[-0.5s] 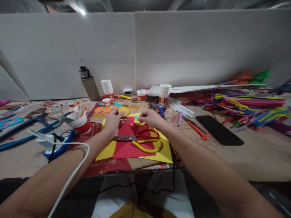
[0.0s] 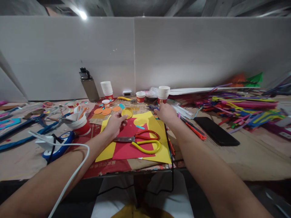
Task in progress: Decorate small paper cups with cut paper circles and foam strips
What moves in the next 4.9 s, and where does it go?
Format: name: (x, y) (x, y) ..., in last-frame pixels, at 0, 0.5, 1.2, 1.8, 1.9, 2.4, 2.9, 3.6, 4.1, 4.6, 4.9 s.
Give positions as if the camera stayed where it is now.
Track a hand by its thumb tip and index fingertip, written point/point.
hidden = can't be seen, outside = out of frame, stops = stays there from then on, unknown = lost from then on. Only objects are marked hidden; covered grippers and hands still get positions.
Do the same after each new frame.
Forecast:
yellow round paper craft piece: (127, 113) (128, 113) (124, 111) (124, 110) (123, 109) stops
blue hot glue gun: (155, 108) (161, 106) (159, 99) (157, 96) (156, 95) (141, 101) (139, 105) stops
left hand: (130, 115)/(126, 115) (128, 114)/(125, 116) (123, 111)/(120, 113) (123, 110)/(120, 112) (122, 110)/(119, 111) (121, 110)/(118, 111) (121, 110)/(119, 111) stops
right hand: (155, 110)/(158, 109) (158, 111)/(160, 110) (156, 107)/(157, 101) (157, 105)/(156, 101) (154, 103)/(154, 100) (142, 112)/(141, 106) (141, 114)/(138, 105) (141, 114)/(139, 105) (141, 114)/(138, 106) stops

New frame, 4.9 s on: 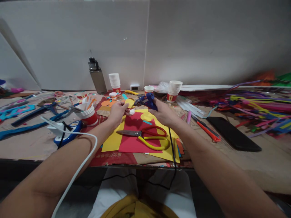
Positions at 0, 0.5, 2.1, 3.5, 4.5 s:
yellow round paper craft piece: (130, 103) (130, 103) (132, 105) (135, 107) (134, 107)
small teal strip: (147, 122) (147, 122) (147, 122) hidden (140, 109)
blue hot glue gun: (149, 100) (149, 100) (169, 104) (170, 108) (170, 108)
right hand: (149, 109)/(146, 101) (150, 109)/(147, 101) (168, 108)/(172, 108) (149, 122)/(148, 123) (142, 110)/(144, 110)

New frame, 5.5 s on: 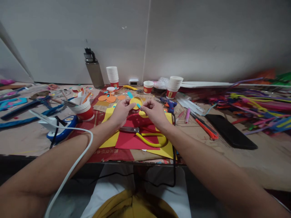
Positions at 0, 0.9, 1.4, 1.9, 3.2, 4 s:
small teal strip: (139, 106) (137, 106) (138, 106) (139, 108) (139, 109) (141, 113)
left hand: (137, 103)/(134, 102) (138, 102)/(134, 101) (137, 101)/(135, 104) (139, 106)/(137, 106) (139, 106)/(135, 102) (142, 109)/(140, 106)

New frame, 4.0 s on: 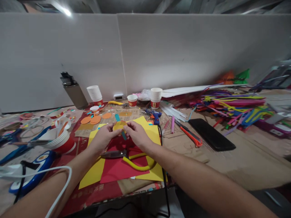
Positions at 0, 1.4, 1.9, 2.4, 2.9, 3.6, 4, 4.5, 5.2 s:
yellow round paper craft piece: (120, 127) (121, 128) (122, 128) (121, 128) (123, 128) (124, 128) (121, 131) (117, 130) (112, 132)
small teal strip: (124, 135) (125, 137) (124, 137) (123, 137) (124, 136) (125, 135) (123, 138) (117, 138) (111, 139)
left hand: (124, 130)/(123, 126) (126, 132)/(123, 131) (125, 131)/(125, 129) (124, 131)/(125, 128) (123, 128)/(124, 129) (122, 127)/(128, 126) (123, 127)/(124, 130) (120, 124)/(118, 124) (115, 124)/(115, 122)
right hand: (124, 126)/(124, 128) (126, 129)/(128, 131) (125, 129)/(126, 129) (124, 130)/(125, 130) (126, 127)/(125, 126) (129, 126)/(127, 123) (126, 128)/(126, 124) (126, 121)/(128, 120) (167, 126)/(164, 128)

